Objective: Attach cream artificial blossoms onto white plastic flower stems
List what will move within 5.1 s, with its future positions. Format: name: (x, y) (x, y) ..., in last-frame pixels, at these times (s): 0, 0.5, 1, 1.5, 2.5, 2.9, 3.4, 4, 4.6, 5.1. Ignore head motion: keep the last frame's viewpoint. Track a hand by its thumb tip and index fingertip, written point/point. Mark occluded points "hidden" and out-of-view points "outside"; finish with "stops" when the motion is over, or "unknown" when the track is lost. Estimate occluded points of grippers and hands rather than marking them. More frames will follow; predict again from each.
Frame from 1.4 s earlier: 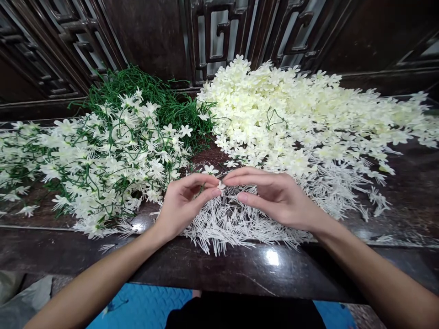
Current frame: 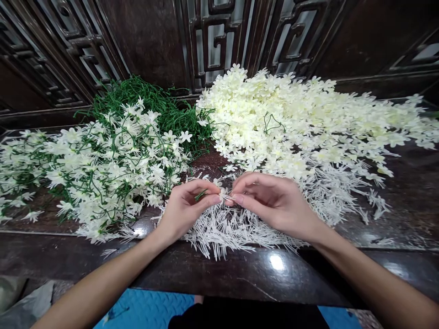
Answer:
green plastic stem with cream blossoms: (202, 194) (201, 196) (203, 198) (202, 191) (213, 184) (221, 195) (222, 193) (223, 199) (223, 201) (223, 204)
left hand: (220, 199)/(222, 195) (222, 199)/(225, 194) (223, 202)/(225, 196) (217, 194)/(222, 187) (214, 192)/(215, 182) (223, 204)/(227, 198) (212, 192)/(220, 193) (220, 199)/(225, 199) (219, 199)/(224, 201) (218, 203)/(226, 205)
right hand: (236, 203)/(232, 199) (233, 204)/(231, 195) (231, 206)/(230, 194) (230, 203)/(226, 200) (231, 203)/(228, 197) (230, 206)/(226, 200) (232, 201)/(231, 204) (231, 202)/(229, 206) (233, 202)/(227, 205) (235, 205)/(223, 204)

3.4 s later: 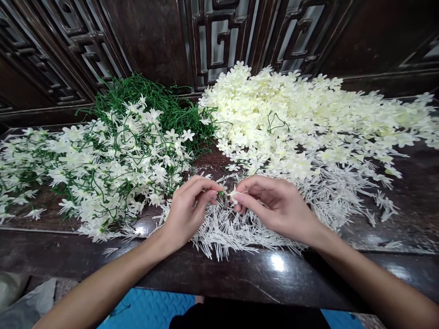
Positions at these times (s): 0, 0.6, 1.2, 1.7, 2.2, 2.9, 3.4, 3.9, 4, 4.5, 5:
green plastic stem with cream blossoms: (225, 193) (226, 199) (226, 201) (226, 204) (225, 205) (223, 180) (61, 117) hidden hidden hidden hidden
cream artificial blossom: (233, 196) (230, 197) (229, 198) (228, 201) (228, 203) (237, 186) hidden hidden hidden hidden hidden
left hand: (214, 192)/(223, 193) (223, 199)/(228, 199) (222, 199)/(227, 201) (221, 203)/(229, 205) (218, 204)/(228, 210) (209, 186)/(217, 182) (86, 97)/(77, 89) (200, 136)/(208, 117) (217, 147)/(225, 132) (234, 167)/(237, 161) (209, 151)/(207, 143)
right hand: (235, 201)/(235, 204) (234, 202)/(232, 207) (236, 202)/(230, 206) (238, 206)/(226, 204) (235, 206)/(226, 209) (242, 195)/(238, 191) (262, 160)/(257, 158) unknown

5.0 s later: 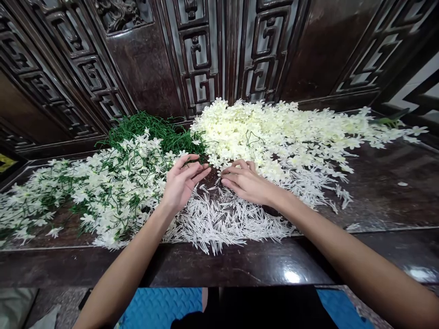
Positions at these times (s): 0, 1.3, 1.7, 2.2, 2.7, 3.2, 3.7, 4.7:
green branched plastic stem: hidden (206, 178) (208, 177) (206, 181) (214, 186) (207, 187) (213, 187) (218, 182)
cream artificial blossom: hidden (214, 173) (211, 174) (218, 178) (221, 181) (221, 180) (223, 180) (227, 175)
left hand: (200, 165)/(197, 159) (211, 176)/(212, 175) (210, 176)/(214, 171) (215, 182)/(216, 177) (221, 186)/(221, 182) (221, 186)/(220, 181) (220, 186)/(221, 182) (216, 178)/(217, 180)
right hand: (221, 183)/(222, 188) (225, 182)/(218, 178) (219, 198)/(218, 200) (228, 184)/(221, 187) (228, 186)/(222, 187) (225, 184)/(224, 182) (221, 185)/(218, 176) (227, 175)/(227, 179)

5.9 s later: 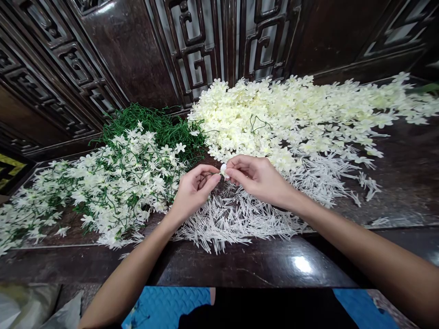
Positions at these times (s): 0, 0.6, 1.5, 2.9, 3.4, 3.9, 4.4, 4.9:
green branched plastic stem: (218, 175) (212, 174) (218, 178) (220, 177) (220, 178) (220, 176) (190, 173) (195, 175)
cream artificial blossom: (224, 170) (219, 171) (223, 176) (224, 181) (224, 182) (223, 177) hidden hidden
left hand: (220, 177)/(221, 175) (216, 175)/(217, 177) (219, 178)/(222, 181) (217, 181)/(222, 184) (217, 183)/(222, 186) (214, 180)/(222, 179) (197, 164)/(195, 162) (209, 172)/(212, 165)
right hand: (225, 173)/(225, 176) (225, 176)/(223, 175) (221, 181)/(221, 182) (228, 182)/(223, 186) (225, 184)/(221, 189) (223, 180)/(222, 182) (220, 185)/(218, 187) (224, 181)/(220, 179)

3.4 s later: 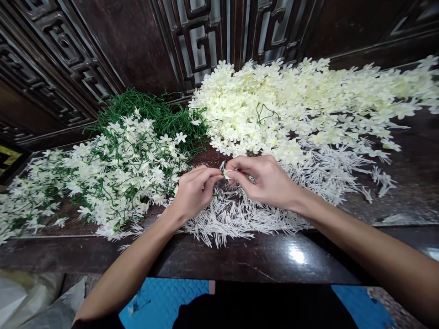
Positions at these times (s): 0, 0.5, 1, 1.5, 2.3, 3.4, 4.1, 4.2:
green branched plastic stem: (223, 170) (223, 168) (191, 165) (196, 167) (195, 166) (196, 167) (200, 172) (200, 172)
cream artificial blossom: hidden hidden hidden hidden (242, 154) (218, 161) (222, 167) (223, 166)
left hand: (219, 176)/(225, 179) (217, 173)/(225, 172) (198, 155)/(197, 153) (211, 163)/(214, 156) (210, 162)/(215, 152) (216, 165)/(216, 157) (221, 171)/(224, 165) (221, 172)/(225, 166)
right hand: (229, 176)/(223, 182) (226, 173)/(225, 175) (223, 178)/(220, 180) (227, 173)/(222, 171) (242, 158)/(241, 158) (232, 168)/(224, 164) (231, 172)/(223, 173) (232, 172)/(225, 170)

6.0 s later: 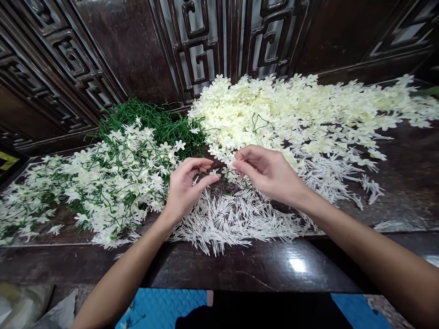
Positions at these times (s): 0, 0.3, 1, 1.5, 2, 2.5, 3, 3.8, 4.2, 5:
green branched plastic stem: (204, 174) (212, 172) (216, 172) (217, 180) (219, 175) (220, 179) (221, 180) (221, 183) (221, 184) hidden
cream artificial blossom: (215, 174) (221, 179) (221, 187) (221, 194) (223, 194) (225, 195) hidden hidden hidden hidden
cream artificial blossom: (233, 164) (234, 162) (226, 176) (226, 176) (232, 166) (226, 174) (224, 177) (224, 180) (224, 181) hidden
left hand: (217, 177)/(214, 164) (206, 167)/(204, 157) (210, 171)/(209, 157) (215, 176)/(214, 163) (215, 175)/(219, 173) (219, 177)/(221, 179) (221, 179)/(223, 184) (222, 182)/(225, 187) (221, 183)/(226, 187) (194, 160)/(191, 149)
right hand: (231, 167)/(231, 169) (233, 162)/(234, 166) (224, 180)/(222, 181) (223, 182)/(221, 182) (229, 170)/(229, 172) (227, 175)/(226, 179) (228, 180)/(226, 187) (228, 182)/(224, 188) (228, 183)/(222, 189) (237, 157)/(235, 156)

